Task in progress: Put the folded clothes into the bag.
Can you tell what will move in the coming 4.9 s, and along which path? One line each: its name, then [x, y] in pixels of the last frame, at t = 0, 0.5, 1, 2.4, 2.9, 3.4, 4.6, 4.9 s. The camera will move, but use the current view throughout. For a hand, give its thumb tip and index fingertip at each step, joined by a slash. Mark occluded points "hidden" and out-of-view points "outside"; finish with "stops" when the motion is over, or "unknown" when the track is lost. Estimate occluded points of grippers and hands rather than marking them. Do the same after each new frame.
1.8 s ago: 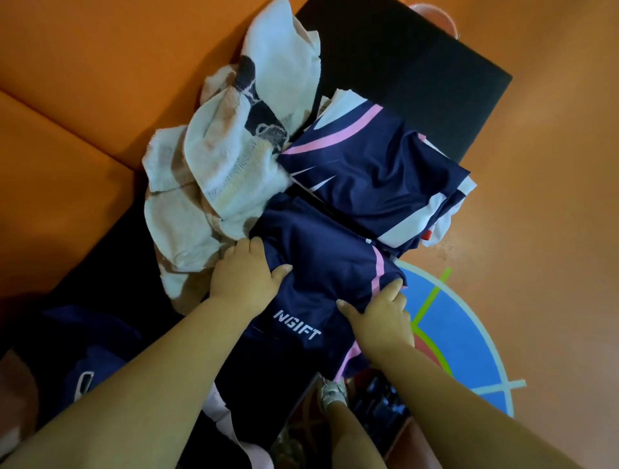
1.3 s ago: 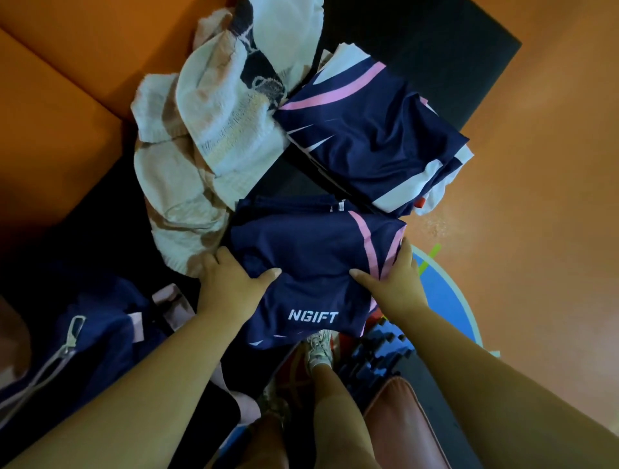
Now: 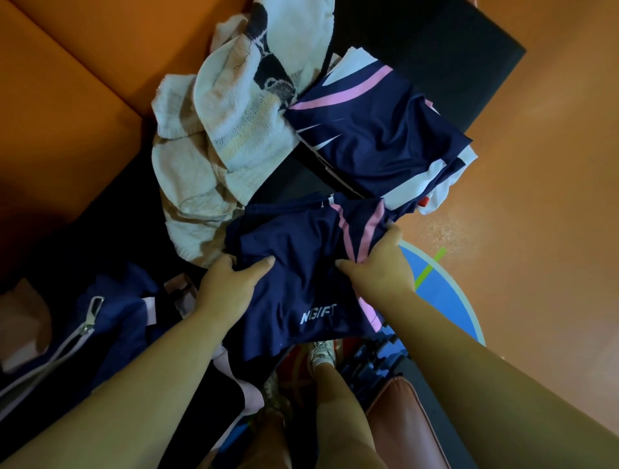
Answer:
navy NGIFT shorts with pink stripes: [305, 274] [303, 263] [300, 280] [263, 300] [234, 394] outside outside outside
navy duffel bag with pink straps: [82, 358] [82, 358] [82, 358] [82, 358] [65, 428] outside outside outside
left hand: [277, 255]/[263, 254] [294, 271]/[290, 285] [288, 329]/[287, 248] unknown
right hand: [336, 261]/[380, 232] [274, 293]/[333, 222] [317, 317]/[306, 250] [275, 308]/[264, 259] unknown

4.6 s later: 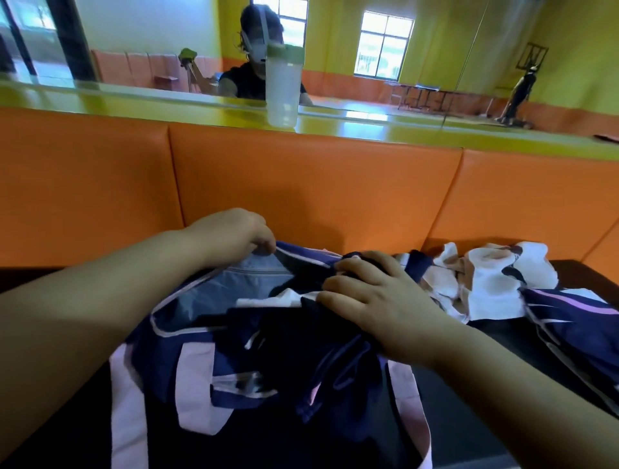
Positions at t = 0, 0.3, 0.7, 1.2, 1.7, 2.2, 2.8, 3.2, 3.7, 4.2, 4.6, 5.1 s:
navy NGIFT shorts with pink stripes: [324, 338] [284, 345] [275, 317] [271, 365] [280, 352] [300, 352] [296, 331] [288, 296] [289, 305] [308, 318] [290, 362] [294, 364]
navy duffel bag with pink straps: [256, 329] [261, 318] [272, 324] [269, 338] [267, 343] [275, 342] [277, 330] [278, 316] [289, 321] [282, 332] [281, 344] [277, 345]
left hand: [253, 244]/[274, 251] [263, 222]/[280, 223] [262, 221]/[285, 218] [269, 226]/[287, 215] [244, 244]/[269, 232] [260, 310]/[276, 288] [267, 415]/[267, 398] [240, 401]/[244, 398] [220, 434]/[225, 426] [249, 347]/[245, 319] [249, 339]/[258, 294] [274, 332]/[269, 301]
right hand: [349, 314]/[318, 292] [313, 325]/[274, 292] [298, 310]/[297, 249] [288, 322]/[261, 308] [310, 309]/[294, 304] [339, 317]/[318, 292] [327, 330]/[323, 273] [307, 303]/[323, 262] [305, 284]/[335, 260] [330, 341]/[332, 292] [309, 345]/[306, 314] [313, 378]/[309, 307]

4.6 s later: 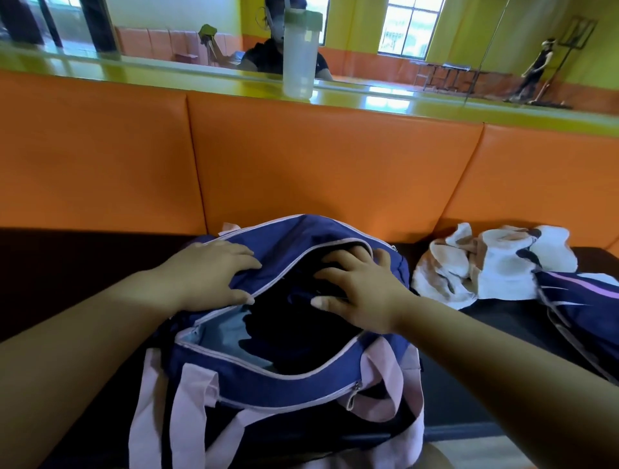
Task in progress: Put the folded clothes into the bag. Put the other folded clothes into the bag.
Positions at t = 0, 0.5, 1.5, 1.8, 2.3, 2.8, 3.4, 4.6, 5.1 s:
navy NGIFT shorts with pink stripes: [295, 319] [297, 321] hidden hidden hidden hidden hidden hidden [300, 276]
navy, white and pink jersey: [582, 311] [582, 311] [582, 311] outside outside outside outside outside outside
navy duffel bag with pink straps: [290, 314] [285, 314] [282, 279] stops
left hand: [258, 297]/[268, 257] [280, 288]/[278, 262] [567, 352]/[545, 339] [588, 323]/[586, 315] [614, 338]/[615, 322] [589, 368]/[590, 344] [600, 336]/[559, 290] [578, 341]/[524, 304] [572, 342]/[573, 342]
right hand: [314, 303]/[313, 278] [316, 337]/[316, 272] outside [608, 330]/outside outside outside outside [607, 352]/outside [543, 377]/[570, 350]

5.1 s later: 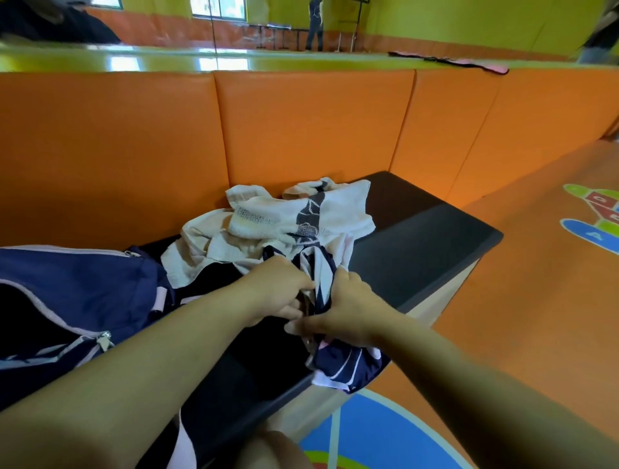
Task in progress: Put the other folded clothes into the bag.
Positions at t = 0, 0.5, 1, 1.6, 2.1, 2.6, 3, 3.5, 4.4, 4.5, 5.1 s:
navy, white and pink jersey: [329, 314] [313, 311] [314, 321] [286, 310] [25, 291] outside outside outside outside outside outside
navy duffel bag with pink straps: [73, 314] [73, 314] [73, 314] [73, 314] [75, 359] [104, 351] [107, 339] [110, 343] [119, 344] [124, 349] [89, 369]
left hand: [312, 284]/[310, 284] [290, 355]/[300, 262] [310, 332]/[309, 293] [177, 384]/[199, 324] outside outside outside outside outside outside outside
right hand: [289, 333]/[328, 285] [339, 320]/[321, 273] [310, 360]/[312, 272] [304, 316]/[306, 284] [45, 329]/[63, 252] outside outside outside outside outside outside

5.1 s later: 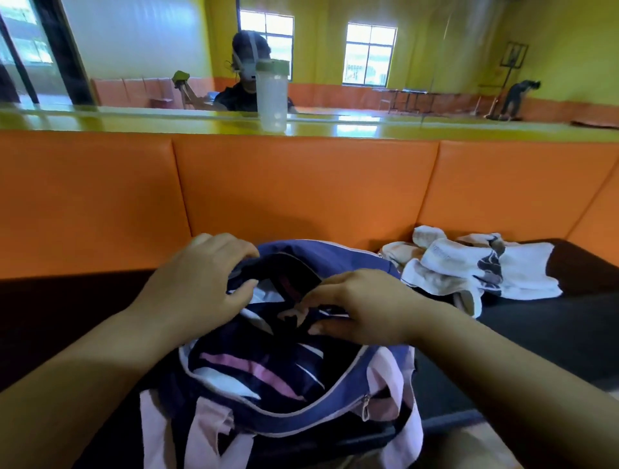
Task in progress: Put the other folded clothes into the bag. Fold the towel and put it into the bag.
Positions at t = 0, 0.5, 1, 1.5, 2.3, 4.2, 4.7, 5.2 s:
navy duffel bag with pink straps: [285, 338] [315, 301] stops
white towel with dark lettered stripe: [488, 269] [488, 269] [492, 267] [484, 271] [559, 295] [593, 303] outside outside
left hand: [259, 279]/[261, 256] [458, 298]/[449, 294] [470, 260]/[456, 239] [454, 256]/[439, 245] [476, 239]/[482, 243] [500, 159]/[497, 142] [515, 150]/[500, 139] [551, 188]/[550, 172]
right hand: [311, 329]/[299, 307] [519, 309]/[513, 299] [548, 282]/[563, 275] [540, 288]/[550, 292] outside outside outside outside

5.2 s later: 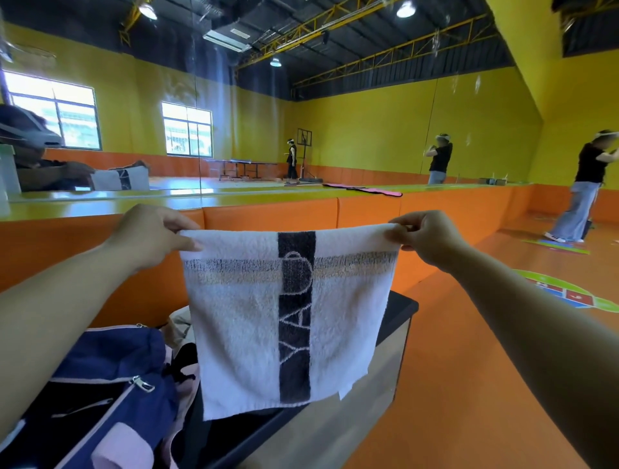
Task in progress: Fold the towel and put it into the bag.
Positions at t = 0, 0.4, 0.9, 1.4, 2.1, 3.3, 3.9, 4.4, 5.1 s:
white towel with dark lettered stripe: [295, 317] [310, 295] [296, 294] [298, 316] [290, 340] [289, 346] [294, 321] [293, 347] [289, 339]
left hand: [203, 243]/[202, 233] [197, 226]/[191, 217] [211, 222]/[213, 220] [213, 316]/[216, 313] [233, 301]/[233, 302] [219, 378]/[237, 352] [235, 298]/[234, 290] [245, 320]/[237, 311] [275, 304]/[282, 305]
right hand: [389, 229]/[388, 227] [416, 198]/[415, 205] [375, 219]/[373, 222] [375, 293]/[372, 293] [348, 304]/[348, 310] [340, 358]/[331, 350] [360, 303]/[361, 294] [349, 306]/[357, 317] [279, 316]/[288, 293]

